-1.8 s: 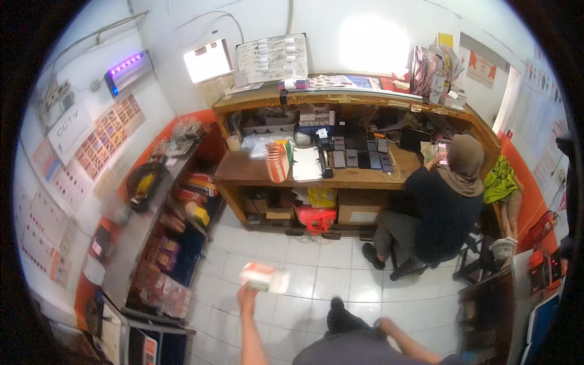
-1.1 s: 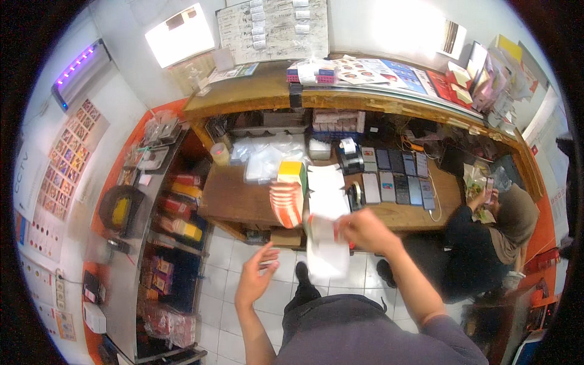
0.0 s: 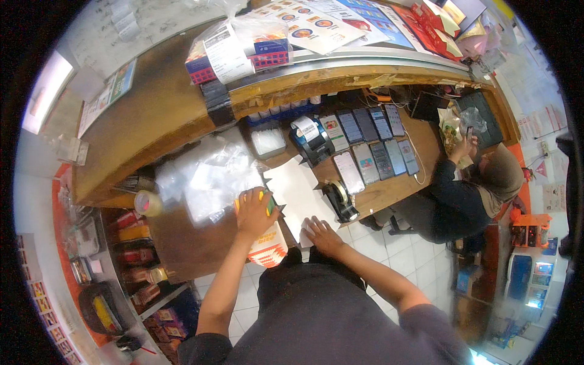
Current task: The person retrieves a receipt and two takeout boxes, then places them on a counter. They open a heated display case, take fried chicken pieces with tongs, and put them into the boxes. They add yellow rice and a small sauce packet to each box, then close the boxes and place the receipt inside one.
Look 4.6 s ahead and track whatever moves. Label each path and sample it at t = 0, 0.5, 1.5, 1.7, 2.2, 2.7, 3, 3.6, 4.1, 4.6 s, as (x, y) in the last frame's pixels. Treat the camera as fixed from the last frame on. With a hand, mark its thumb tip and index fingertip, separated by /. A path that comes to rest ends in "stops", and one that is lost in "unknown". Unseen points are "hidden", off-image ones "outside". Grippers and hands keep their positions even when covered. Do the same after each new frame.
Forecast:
flat white and orange paper carton: (310, 228) (303, 206) (307, 211) (307, 211) hidden hidden hidden hidden hidden hidden
stack of yellow, green and white cartons: (263, 233) (263, 229) (258, 228) (253, 237) (301, 214) (301, 212) (302, 203) (307, 199) stops
long white receipt: (307, 129) (307, 129) (307, 129) (307, 129) (307, 129) (307, 129) (307, 129) (307, 129) (308, 134) (329, 149)
left hand: (275, 209)/(270, 193) (273, 202)/(267, 184) (257, 236)/(252, 233) (248, 242)/(250, 243) (300, 226)/(286, 215) (300, 221)/(289, 217) (291, 218)/(264, 206) (283, 257)/(258, 250) (287, 268)/(262, 258) (320, 230)/(297, 210)
right hand: (313, 238)/(306, 228) (320, 217)/(321, 214) (269, 242)/(268, 236) (264, 253)/(259, 247) (316, 227)/(314, 216) (356, 173)/(356, 166) (329, 151)/(331, 136) (313, 150)/(315, 132) (312, 149)/(312, 139) (325, 166)/(313, 143)

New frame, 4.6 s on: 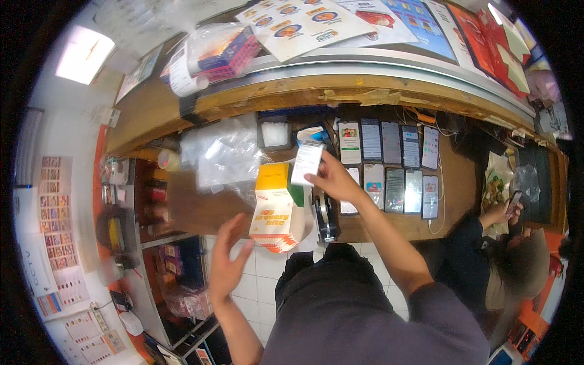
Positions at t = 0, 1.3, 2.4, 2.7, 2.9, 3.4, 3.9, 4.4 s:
long white receipt: (307, 164) (316, 234) (304, 133) (315, 128) (318, 127) (333, 95) hidden hidden
short white receipt: hidden hidden hidden hidden (340, 203) (247, 251) (191, 347) outside
left hand: (252, 243)/(240, 216) (303, 220)/(296, 217) (278, 170)/(286, 171) (317, 173)/(325, 179) (324, 182)/(331, 190) (257, 254)/(238, 228) (186, 347)/(184, 347) outside
right hand: (306, 179)/(305, 151) (320, 223)/(315, 211) (347, 86)/(338, 66) (331, 75)/(327, 69) (338, 84)/(325, 77) (368, 78)/(357, 59) (194, 347)/(183, 335) outside

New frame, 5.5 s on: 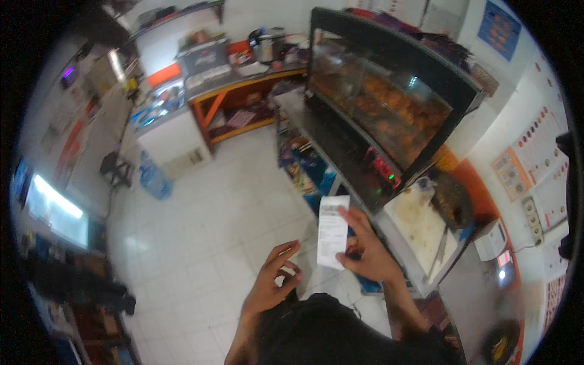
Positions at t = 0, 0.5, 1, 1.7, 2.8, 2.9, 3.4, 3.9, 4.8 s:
short white receipt: (332, 232) (432, 70) stops
blue and pink takeout box: hidden hidden hidden hidden (311, 56) (311, 74) (304, 88) (309, 79) (298, 90)
blue and pink takeout box: hidden hidden hidden hidden (342, 86) (338, 105) (332, 147) (332, 141) (332, 141)
left hand: (299, 277)/(298, 246) (292, 184)/(302, 170) (278, 155)/(288, 144) (287, 118)/(297, 113) (305, 89)/(311, 92) (306, 102)/(308, 106) (293, 101)/(295, 102) (300, 107)/(304, 103) (292, 94)/(296, 97)
right hand: (340, 255)/(341, 207) (430, 88)/(449, 63) (431, 68)/(442, 70) (383, 12)/(402, 10) (344, 78)/(345, 81) (343, 99)/(344, 102) (341, 144)/(355, 146) (323, 117)/(329, 112) (294, 124)/(300, 121)

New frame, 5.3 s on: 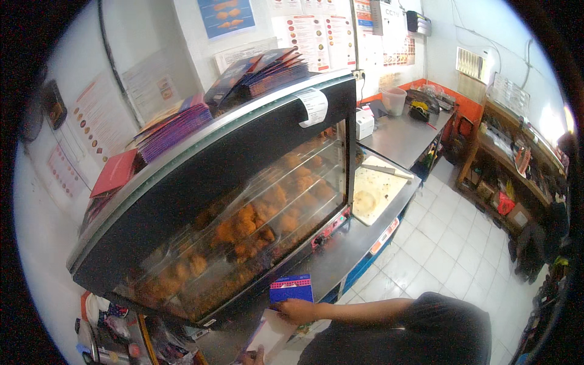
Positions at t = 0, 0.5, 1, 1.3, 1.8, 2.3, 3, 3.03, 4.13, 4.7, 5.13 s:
blue and pink takeout box: (269, 336) (304, 307) (332, 260) stops
blue and pink takeout box: (291, 289) (291, 289) (295, 297) (296, 295) (273, 318) (269, 329) (295, 322) (293, 317) hidden hidden hidden
left hand: (250, 347)/(250, 343) (275, 324)/(273, 319) (307, 315)/(291, 289) (302, 312)/(287, 291) (288, 331)/(278, 324) (276, 349)/(270, 341) (281, 346)/(278, 343) (279, 348)/(278, 344) outside outside outside
right hand: (280, 316)/(270, 308) (324, 289)/(319, 282) (357, 248)/(361, 243) (323, 297)/(321, 295) (295, 317)/(299, 313) (290, 322)/(292, 319) (316, 298)/(314, 298) (317, 295)/(316, 294) outside outside outside

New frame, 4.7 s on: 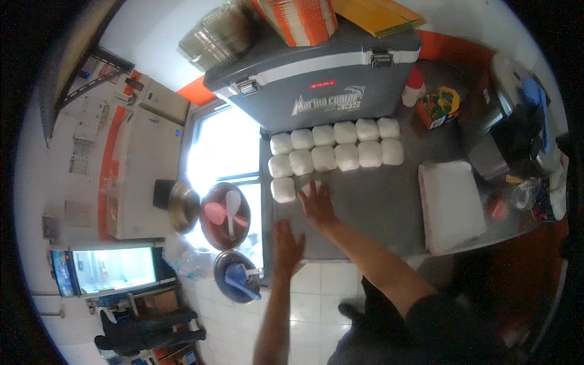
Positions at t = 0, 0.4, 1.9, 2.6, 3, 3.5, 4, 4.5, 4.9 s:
paper-wrapped rice ball: (283, 190) (291, 206) outside stops
paper-wrapped rice ball: (309, 190) (392, 232) outside outside stops
left hand: (303, 232)/(286, 218) (299, 213)/(283, 195) outside outside outside outside unknown
right hand: (307, 203)/(301, 189) (392, 233)/(388, 221) outside outside outside unknown

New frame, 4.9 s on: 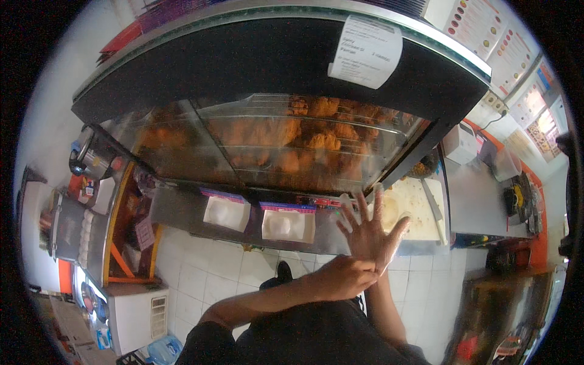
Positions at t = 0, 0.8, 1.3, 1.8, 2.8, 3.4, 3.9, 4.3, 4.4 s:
sliding glass door: (301, 146) (255, 140) (211, 139) stops
fried chicken piece: hidden hidden (361, 142) (301, 222) (303, 228) stops
fried chicken piece: hidden hidden hidden hidden (355, 145) (236, 215) stops
left hand: (372, 284)/(376, 276) (273, 167)/(275, 149) (239, 238)/(240, 223) (248, 260)/(250, 244) (235, 263)/(232, 247) (226, 276)/(221, 263) (294, 280)/(278, 231) (366, 229)/(375, 196) (370, 208)/(376, 177)
right hand: (412, 220)/(379, 189) (341, 167)/(344, 150) (376, 145)/(379, 137) (307, 229)/(305, 219) (339, 157)/(350, 137) (233, 223)/(229, 209) (296, 234)/(296, 218) (359, 239)/(371, 222) (363, 246)/(372, 228)

